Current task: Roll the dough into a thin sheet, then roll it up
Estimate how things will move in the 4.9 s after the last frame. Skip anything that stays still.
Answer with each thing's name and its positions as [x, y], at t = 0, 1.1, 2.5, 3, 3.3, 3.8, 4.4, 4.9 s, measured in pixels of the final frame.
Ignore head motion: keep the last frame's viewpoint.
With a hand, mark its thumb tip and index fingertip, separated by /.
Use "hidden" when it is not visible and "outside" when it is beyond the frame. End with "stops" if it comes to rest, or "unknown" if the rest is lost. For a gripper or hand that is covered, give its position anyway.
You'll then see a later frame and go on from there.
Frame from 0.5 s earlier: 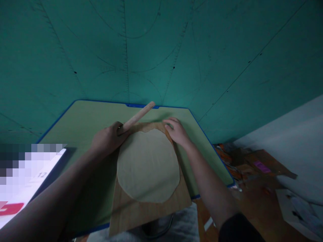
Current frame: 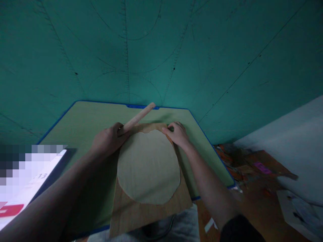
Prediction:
wooden rolling pin: [134, 121] [134, 121] [134, 120] [135, 120] [135, 121] [134, 121] [146, 119] [190, 122]
left hand: [129, 132]/[122, 131] [129, 132]/[123, 131] [129, 132]/[122, 131] [128, 131]/[122, 131] [129, 132]/[123, 131] [129, 132]/[123, 131] [133, 134]/[131, 130] [133, 129]/[131, 125]
right hand: [163, 129]/[166, 129] [192, 114]/[191, 122] unknown

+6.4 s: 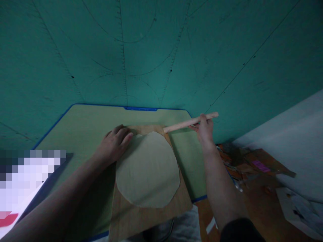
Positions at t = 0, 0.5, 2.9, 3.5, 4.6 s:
wooden rolling pin: [190, 122] [188, 124] [161, 130] [158, 129] [161, 127]
left hand: [131, 134]/[131, 131] [131, 134]/[131, 131] [144, 146]/[143, 152] [135, 135]/[137, 148] [143, 140]/[145, 139]
right hand: [199, 113]/[200, 117] [199, 114]/[201, 118] [176, 114]/[173, 118] [175, 114]/[172, 120] [162, 127]/[164, 121]

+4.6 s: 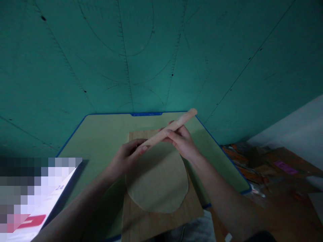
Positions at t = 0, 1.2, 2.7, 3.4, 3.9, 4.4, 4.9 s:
wooden rolling pin: [166, 132] [166, 129] [150, 127] [144, 123] [138, 121] [146, 125] [156, 128]
left hand: [149, 146]/[151, 144] [149, 146]/[146, 157] [140, 138]/[138, 148] [135, 135]/[133, 146] [130, 132]/[129, 143] [136, 135]/[135, 146] [144, 143]/[145, 144]
right hand: [166, 131]/[169, 125] [166, 133]/[164, 127] [177, 131]/[177, 130] [188, 117]/[191, 117] [219, 117]/[221, 124] [220, 129]/[223, 125] [153, 135]/[154, 123]

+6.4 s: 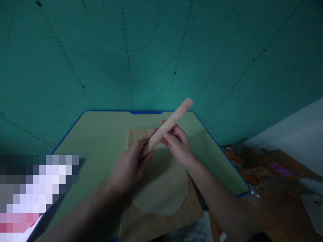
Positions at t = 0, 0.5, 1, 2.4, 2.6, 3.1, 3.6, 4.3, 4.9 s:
left hand: [151, 153]/[151, 141] [152, 153]/[153, 142] [148, 151]/[150, 142] [144, 148]/[143, 144] [147, 149]/[145, 143] [150, 150]/[151, 140] [148, 150]/[149, 139] [150, 151]/[151, 141] [151, 151]/[152, 139]

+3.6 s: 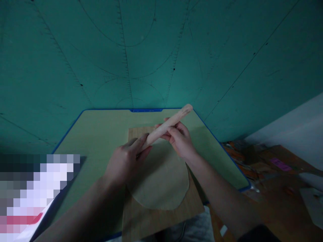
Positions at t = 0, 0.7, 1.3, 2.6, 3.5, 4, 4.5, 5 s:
right hand: [165, 126]/[165, 120] [164, 128]/[164, 118] [165, 128]/[163, 120] [160, 136]/[163, 123] [161, 132]/[165, 123] stops

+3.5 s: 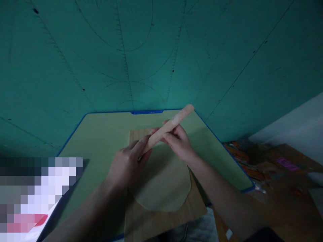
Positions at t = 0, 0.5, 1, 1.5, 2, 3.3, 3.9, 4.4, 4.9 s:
wooden rolling pin: [165, 130] [166, 130] [166, 131] [165, 129] [165, 128] [165, 131] [131, 113] [152, 153] [160, 161]
left hand: [149, 150]/[151, 138] [150, 150]/[154, 135] [149, 148]/[155, 136] [151, 149]/[154, 138] [152, 149]/[157, 138] [152, 152]/[156, 135] [131, 133]/[126, 123] [130, 162]/[142, 153] [146, 161]/[151, 151]
right hand: [161, 133]/[165, 125] [164, 132]/[167, 122] [163, 131]/[167, 123] [163, 133]/[164, 122] [164, 135]/[162, 122] [162, 136]/[163, 122] [223, 119]/[225, 121] [209, 136]/[210, 125] [175, 157]/[172, 143]

